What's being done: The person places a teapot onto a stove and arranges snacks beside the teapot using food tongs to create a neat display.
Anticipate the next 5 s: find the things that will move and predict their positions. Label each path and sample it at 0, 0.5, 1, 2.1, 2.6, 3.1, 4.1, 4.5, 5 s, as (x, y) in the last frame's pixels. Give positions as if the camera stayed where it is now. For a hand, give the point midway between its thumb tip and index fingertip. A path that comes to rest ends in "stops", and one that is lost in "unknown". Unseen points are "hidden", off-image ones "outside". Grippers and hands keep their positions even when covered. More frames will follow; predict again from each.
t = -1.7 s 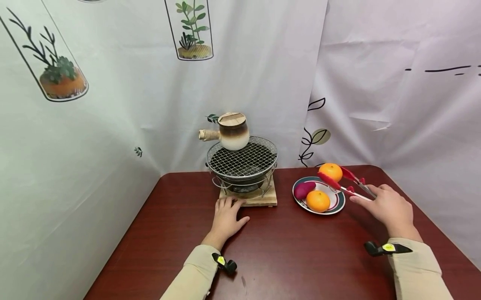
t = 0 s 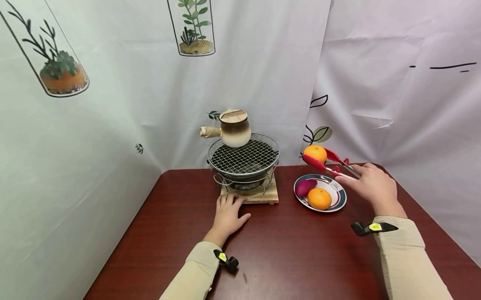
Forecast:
red and steel food tongs: (338, 166) (332, 160) (322, 153) (300, 148) (290, 147) (282, 147) (281, 149) (291, 149) (317, 159)
orange mandarin: (315, 156) (308, 149) (299, 143) (278, 139) (269, 138) (263, 140) stops
right hand: (345, 173) (337, 166) (328, 159) (304, 152) (292, 151) (285, 153) (285, 154) (295, 154) (321, 166)

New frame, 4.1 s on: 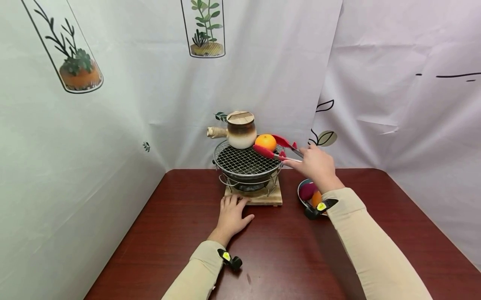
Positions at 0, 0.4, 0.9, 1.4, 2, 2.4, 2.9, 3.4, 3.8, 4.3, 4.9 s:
red and steel food tongs: (287, 151) (297, 152) (322, 163) (339, 181) (346, 204) (349, 213) (348, 215) (351, 214) (352, 212) (351, 211) (349, 204)
orange mandarin: (317, 199) (317, 199) (317, 199) (317, 199) (317, 199) (317, 199) (325, 202) (327, 201) (328, 199) (327, 197) (325, 190)
right hand: (290, 157) (301, 157) (327, 169) (346, 188) (354, 215) (356, 221) (356, 224) (358, 224) (360, 223) (359, 222) (356, 213)

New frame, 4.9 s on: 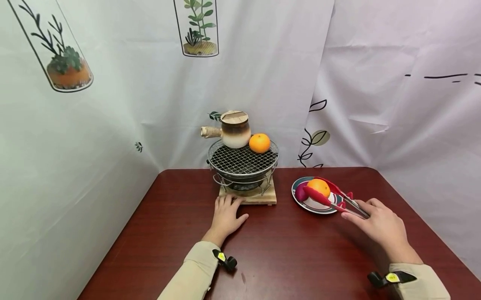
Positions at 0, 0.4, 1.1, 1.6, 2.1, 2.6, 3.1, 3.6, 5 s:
red and steel food tongs: (342, 203) (340, 193) (332, 183) (321, 175) (312, 168) (300, 163) (290, 161) (284, 162) (302, 161)
orange mandarin: (318, 189) (315, 182) (306, 172) (296, 166) (287, 159) (274, 156) (265, 154) (260, 155) (256, 157)
right hand: (348, 211) (347, 202) (338, 191) (328, 183) (319, 175) (305, 170) (295, 167) (289, 166) (307, 168)

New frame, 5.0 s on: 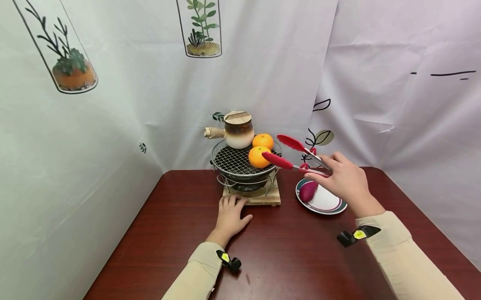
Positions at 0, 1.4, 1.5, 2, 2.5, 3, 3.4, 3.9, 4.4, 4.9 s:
red and steel food tongs: (306, 161) (330, 203) (331, 203) (333, 204) (332, 206) (332, 204) (331, 199) (332, 192) (330, 182) (324, 172)
purple sweet potato: (308, 191) (308, 191) (308, 191) (311, 191) (313, 191) (313, 191) (312, 185) (312, 176) (308, 166) (301, 156)
right hand: (312, 168) (338, 211) (338, 213) (340, 214) (339, 215) (339, 215) (338, 211) (341, 203) (339, 193) (332, 184)

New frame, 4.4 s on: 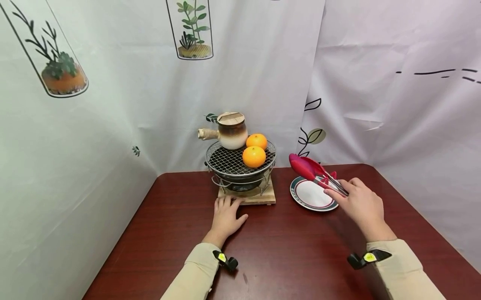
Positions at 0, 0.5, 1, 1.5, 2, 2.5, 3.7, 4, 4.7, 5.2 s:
red and steel food tongs: (323, 179) (317, 169) (307, 162) (295, 158) (278, 157) (262, 161) (242, 167) (241, 167) (243, 162) (261, 154)
purple sweet potato: (301, 163) (293, 154) (283, 147) (269, 144) (251, 143) (236, 149) (222, 161) stops
right hand: (331, 190) (325, 181) (317, 172) (303, 168) (286, 166) (269, 168) (246, 173) (245, 171) (248, 169) (266, 161)

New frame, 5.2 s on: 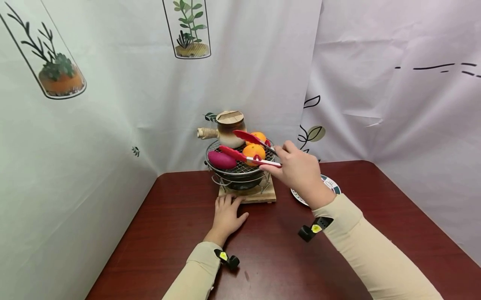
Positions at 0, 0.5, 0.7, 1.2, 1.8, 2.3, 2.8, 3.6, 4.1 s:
red and steel food tongs: (260, 152) (292, 148) (305, 149) (330, 158) (354, 169) (362, 175) (360, 182) (358, 186) (358, 186)
right hand: (266, 160) (296, 158) (311, 160) (335, 168) (359, 177) (367, 185) (366, 192) (364, 198) (363, 197)

